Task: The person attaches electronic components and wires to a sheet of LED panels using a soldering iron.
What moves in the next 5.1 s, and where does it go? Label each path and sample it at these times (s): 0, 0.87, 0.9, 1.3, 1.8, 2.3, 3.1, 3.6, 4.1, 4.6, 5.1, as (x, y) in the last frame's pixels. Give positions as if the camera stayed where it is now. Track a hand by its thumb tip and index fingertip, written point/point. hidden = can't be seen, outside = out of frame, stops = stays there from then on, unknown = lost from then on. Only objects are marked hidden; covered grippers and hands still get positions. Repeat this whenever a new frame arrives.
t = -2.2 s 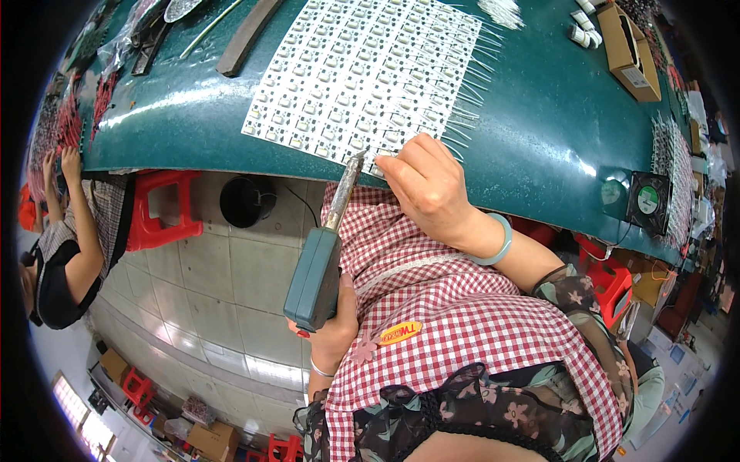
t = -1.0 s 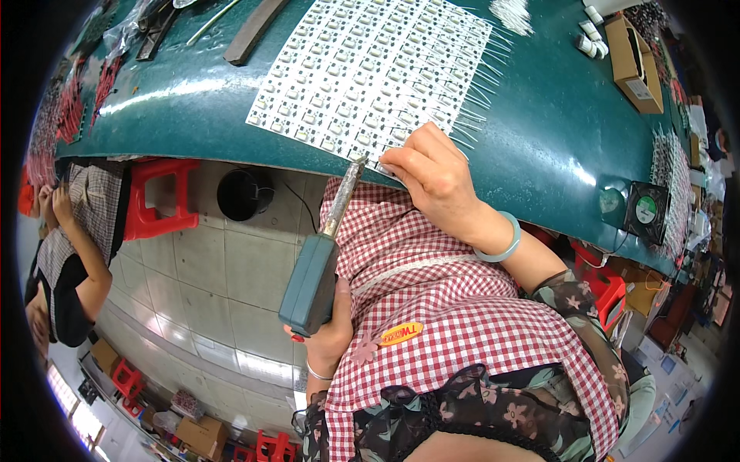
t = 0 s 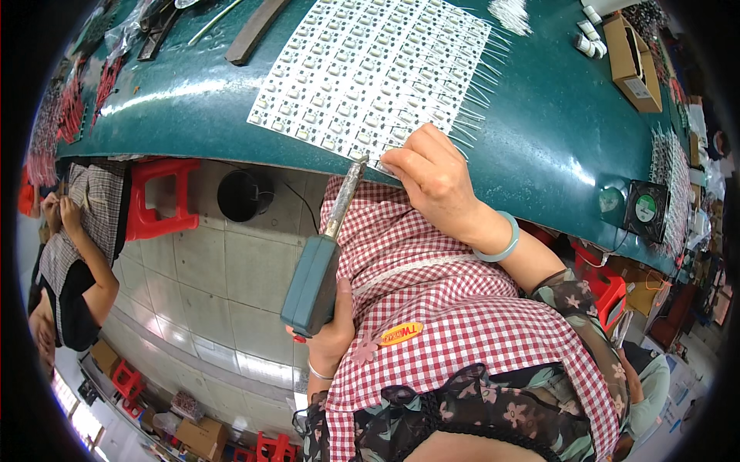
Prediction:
teal soldering gun: (318, 261) (317, 259) (317, 260) (324, 254) (311, 263) (310, 262) (319, 260) (325, 255) (314, 263) (296, 265) (302, 261)
small bunch of white wires: (385, 169) (385, 168) (385, 168) (385, 168) (385, 169) (410, 183) (377, 169) (377, 168) (378, 167) (379, 180) (357, 160)
left hand: (342, 284)/(325, 271) (342, 284)/(324, 269) (342, 284)/(324, 268) (346, 277)/(330, 265) (338, 283)/(322, 270) (340, 279)/(323, 268) (344, 285)/(325, 265) (349, 280)/(329, 267) (343, 284)/(321, 266) (320, 281)/(302, 265) (325, 280)/(305, 261)
right hand: (393, 167)/(394, 163) (395, 167)/(394, 162) (395, 167)/(394, 162) (393, 167)/(393, 164) (395, 167)/(392, 164) (422, 175)/(414, 166) (387, 174)/(390, 172) (387, 177)/(389, 172) (389, 177)/(391, 173) (401, 189)/(394, 180) (371, 164)/(366, 161)

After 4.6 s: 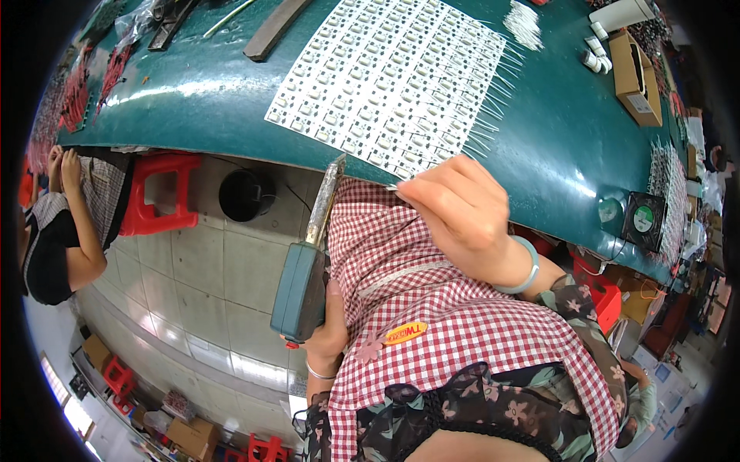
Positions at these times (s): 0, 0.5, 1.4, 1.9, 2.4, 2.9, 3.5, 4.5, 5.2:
teal soldering gun: (304, 268) (311, 264) (316, 260) (308, 266) (311, 260) (298, 270) (302, 264) (314, 256) (262, 222)
small bunch of white wires: (395, 187) (371, 166) (369, 167) (369, 167) (369, 167) (365, 167) (377, 166) (378, 166) hidden
left hand: (328, 285)/(311, 268) (333, 283)/(313, 264) (335, 286)/(316, 267) (331, 289)/(313, 270) (333, 285)/(316, 271) (322, 290)/(302, 272) (328, 287)/(308, 267) (336, 281)/(318, 266) (289, 247)/(270, 231)
right hand: (416, 197)/(411, 187) (384, 171)/(381, 167) (379, 170)/(378, 167) (381, 170)/(380, 167) (382, 170)/(381, 167) (377, 171)/(376, 167) (382, 161)/(387, 155) (385, 160)/(384, 156) (383, 172)/(385, 146)

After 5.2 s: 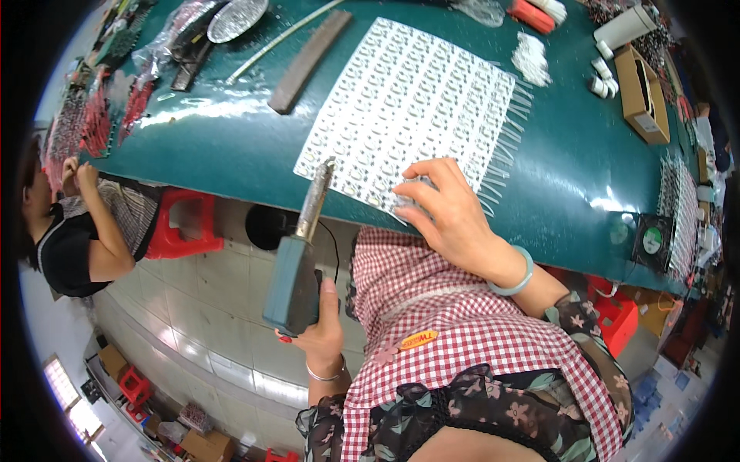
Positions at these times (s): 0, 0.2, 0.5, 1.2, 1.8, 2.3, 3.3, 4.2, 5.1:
teal soldering gun: (295, 260) (193, 217) (174, 63) (225, 115) (249, 116) (225, 61) hidden (378, 102) (375, 110)
small bunch of white wires: hidden hidden hidden hidden hidden (532, 52) (459, 63) stops
left hand: (320, 282)/(302, 268) (238, 229)/(203, 221) (207, 70)/(197, 76) (252, 155)/(256, 131) (282, 163)/(277, 140) (279, 101)/(265, 94) unknown
right hand: (404, 216)/(404, 193) (401, 245)/(394, 207) (410, 262)/(390, 221) (510, 132)/(505, 113) (527, 65)/(527, 61) (540, 57)/(537, 52) (478, 77)/(468, 64) stops

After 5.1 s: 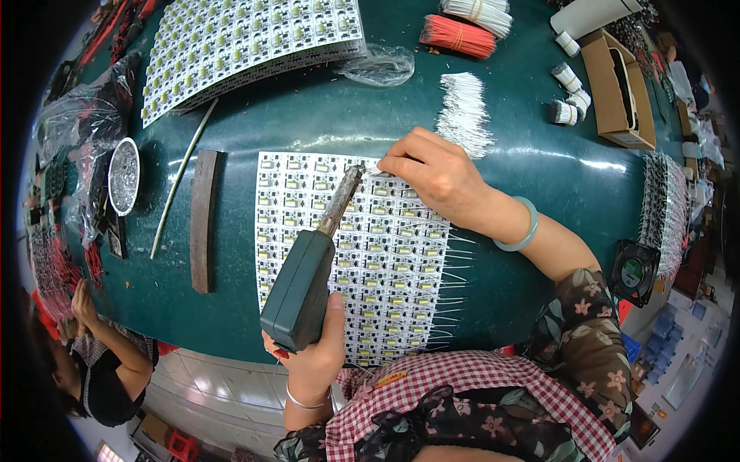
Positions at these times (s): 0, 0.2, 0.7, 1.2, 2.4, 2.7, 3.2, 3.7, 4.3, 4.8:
left hand: (327, 298)/(308, 281) (326, 298)/(307, 278) (321, 302)/(302, 279) (325, 296)/(304, 274) (327, 293)/(310, 278) (335, 295)/(316, 284) (320, 298)/(303, 286) (326, 301)/(307, 283) (329, 300)/(309, 284) (336, 298)/(321, 289)
right hand: (402, 172)/(389, 165) (403, 172)/(392, 165) (406, 187)/(395, 173) (401, 170)/(393, 163) (393, 171)/(391, 165) unknown

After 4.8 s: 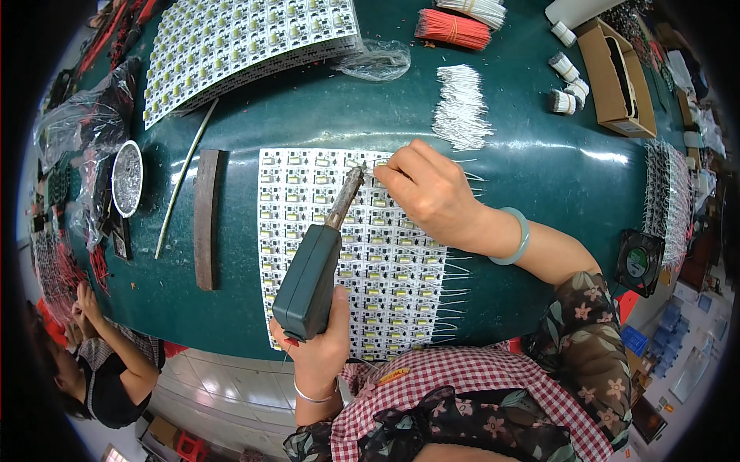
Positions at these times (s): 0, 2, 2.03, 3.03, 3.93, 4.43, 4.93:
teal soldering gun: (317, 254) (259, 269) (262, 269) (312, 267) (300, 277) (302, 278) (316, 273)
small bunch of white wires: (373, 172) (388, 182) (384, 182) (371, 181) (372, 179) (371, 191) (371, 191)
left hand: (340, 289)/(325, 281) (293, 314)/(285, 277) (297, 315)/(287, 278) (345, 311)/(320, 288) (345, 320)/(314, 289) (340, 321)/(310, 292) (343, 318)/(321, 293)
right hand: (398, 185)/(391, 176) (418, 192)/(403, 178) (417, 192)/(399, 177) (395, 188)/(387, 181) (396, 188)/(391, 180) (398, 209)/(385, 195) (399, 205)/(387, 191)

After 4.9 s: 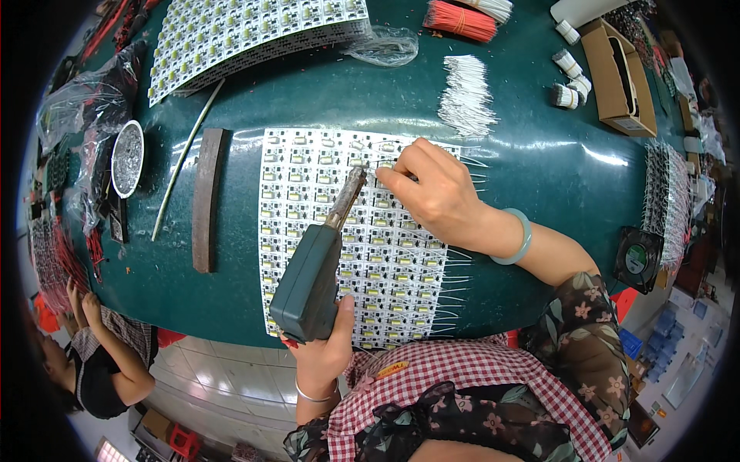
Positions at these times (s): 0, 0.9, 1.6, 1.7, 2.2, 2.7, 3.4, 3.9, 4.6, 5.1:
teal soldering gun: (316, 255) (307, 263) (319, 255) (319, 254) (304, 266) (275, 310) (308, 281) (321, 269) (328, 275) (325, 278)
small bunch of white wires: (375, 173) (376, 173) (377, 174) (376, 173) (379, 172) (396, 179) (379, 178) (379, 179) (377, 180) (383, 180)
left hand: (342, 303)/(321, 276) (337, 306)/(312, 280) (344, 300)/(325, 276) (349, 302)/(330, 279) (339, 306)/(313, 278) (331, 323)/(296, 296) (339, 311)/(316, 297) (345, 301)/(326, 288) (348, 302)/(332, 293) (347, 303)/(328, 293)
right hand: (403, 189)/(391, 174) (403, 188)/(398, 180) (402, 187)/(395, 178) (402, 187)/(395, 178) (403, 185)/(397, 177) (424, 193)/(411, 180) (398, 184)/(387, 177) (405, 185)/(392, 179) (403, 190)/(391, 181) (410, 192)/(399, 180)

